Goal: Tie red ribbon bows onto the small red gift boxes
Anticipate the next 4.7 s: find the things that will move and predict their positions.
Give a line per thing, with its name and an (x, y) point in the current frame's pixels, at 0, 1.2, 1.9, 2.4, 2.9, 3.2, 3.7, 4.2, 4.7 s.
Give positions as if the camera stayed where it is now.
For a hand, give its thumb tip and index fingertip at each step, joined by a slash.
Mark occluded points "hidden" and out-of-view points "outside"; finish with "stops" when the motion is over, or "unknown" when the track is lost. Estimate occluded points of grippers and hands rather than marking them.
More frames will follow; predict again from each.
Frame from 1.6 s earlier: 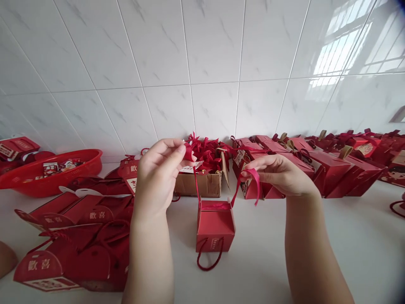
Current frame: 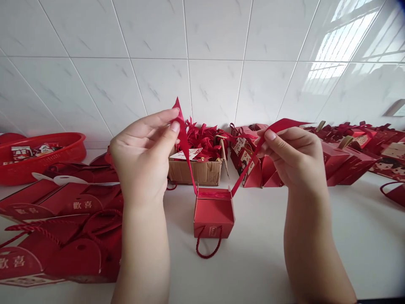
red satin ribbon: (214, 194) (219, 197) (222, 197) (222, 197) (223, 196) (223, 194) (231, 143) (230, 146) (228, 149)
left hand: (180, 127)/(176, 113) (191, 135)/(188, 116) (198, 134)/(192, 115) (200, 135)/(197, 117) (202, 137)/(198, 117) (220, 142)/(217, 121) (233, 149)/(218, 128) (234, 150)/(225, 144) (238, 153)/(222, 155)
right hand: (266, 135)/(265, 144) (262, 131)/(260, 137) (267, 126)/(264, 139) (268, 125)/(265, 140) (271, 124)/(265, 138) (249, 136)/(246, 143) (235, 149)/(233, 156) (238, 142)/(234, 164) (238, 142)/(233, 163)

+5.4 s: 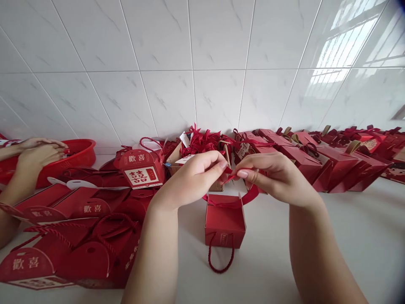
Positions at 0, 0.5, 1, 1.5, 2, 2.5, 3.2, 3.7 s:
red satin ribbon: (228, 176) (227, 174) (226, 161) (223, 170) (225, 189) (224, 199) (221, 195) (221, 196)
left hand: (231, 161)/(230, 176) (235, 161)/(226, 182) (224, 171)/(223, 169) (203, 173)/(203, 165) (195, 175)/(190, 176) (189, 187)/(170, 197) (193, 219)/(192, 218) (180, 229)/(184, 219)
right hand: (239, 175)/(232, 180) (239, 170)/(231, 174) (244, 168)/(233, 163) (254, 175)/(250, 183) (269, 203)/(267, 208) (279, 218)/(277, 224) (269, 231)/(264, 242) (278, 224)/(270, 229)

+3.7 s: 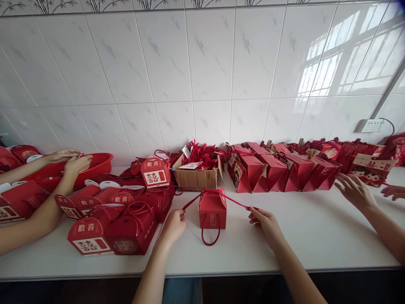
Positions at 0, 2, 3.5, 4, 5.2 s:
red satin ribbon: (213, 192) (219, 194) (216, 198) (215, 199) (214, 201)
right hand: (250, 207)/(247, 214) (235, 187)/(239, 192) (245, 192)/(251, 194) (247, 192)/(252, 194) (255, 190)/(261, 190)

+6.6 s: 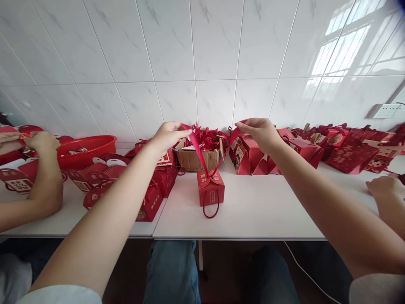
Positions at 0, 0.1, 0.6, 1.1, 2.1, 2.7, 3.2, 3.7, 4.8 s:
red satin ribbon: (208, 171) (209, 166) (212, 148) (213, 175) (208, 178) (208, 178) (209, 178) (210, 179) (208, 160)
left hand: (193, 133)/(191, 132) (204, 129)/(203, 130) (216, 123)/(213, 128) (206, 178)/(202, 173) (201, 179)/(196, 183) (200, 179)/(194, 181) (200, 179)/(195, 181) (200, 173)/(195, 175) (204, 124)/(203, 126)
right hand: (235, 124)/(239, 130) (226, 121)/(233, 129) (212, 113)/(219, 121) (212, 170)/(213, 161) (204, 192)/(202, 181) (208, 182)/(208, 177) (216, 179)/(220, 181) (220, 180)/(226, 180) (214, 124)/(218, 133)

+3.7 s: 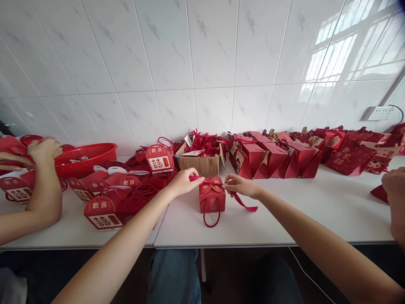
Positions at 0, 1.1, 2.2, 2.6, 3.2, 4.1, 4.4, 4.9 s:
red satin ribbon: (212, 184) (209, 166) (217, 186) (220, 184) (219, 176) (213, 182) (214, 184) (211, 183)
left hand: (202, 178)/(197, 181) (205, 131)/(204, 132) (211, 179)/(207, 183) (215, 180)/(211, 185) (215, 175)/(217, 177) (207, 174)/(208, 178) (205, 186)/(200, 189) (207, 180)/(204, 191)
right hand: (221, 185)/(227, 185) (215, 130)/(218, 138) (220, 185)/(224, 186) (225, 184)/(228, 190) (222, 177)/(219, 182) (216, 184)/(214, 186) (216, 184)/(214, 187) (213, 184)/(210, 186)

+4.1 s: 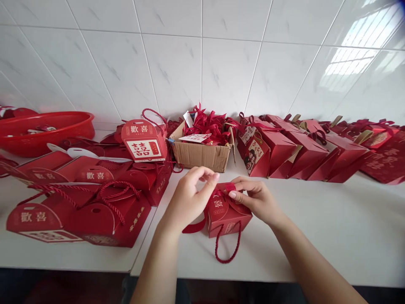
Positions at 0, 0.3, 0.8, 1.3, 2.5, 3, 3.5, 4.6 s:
red satin ribbon: (227, 191) (226, 192) (222, 192) (235, 188) (229, 184) (229, 185) (223, 187) (226, 185)
left hand: (219, 179)/(218, 182) (212, 194)/(203, 194) (220, 191)/(213, 209) (240, 181)/(242, 170) (226, 189)/(224, 186) (227, 192)/(224, 193) (224, 191)/(223, 190) (221, 192)/(223, 193)
right hand: (230, 193)/(226, 195) (230, 193)/(226, 196) (224, 192)/(219, 192) (226, 201)/(234, 213) (232, 190)/(225, 196) (231, 188)/(236, 187) (227, 194)/(223, 193) (228, 189)/(220, 192)

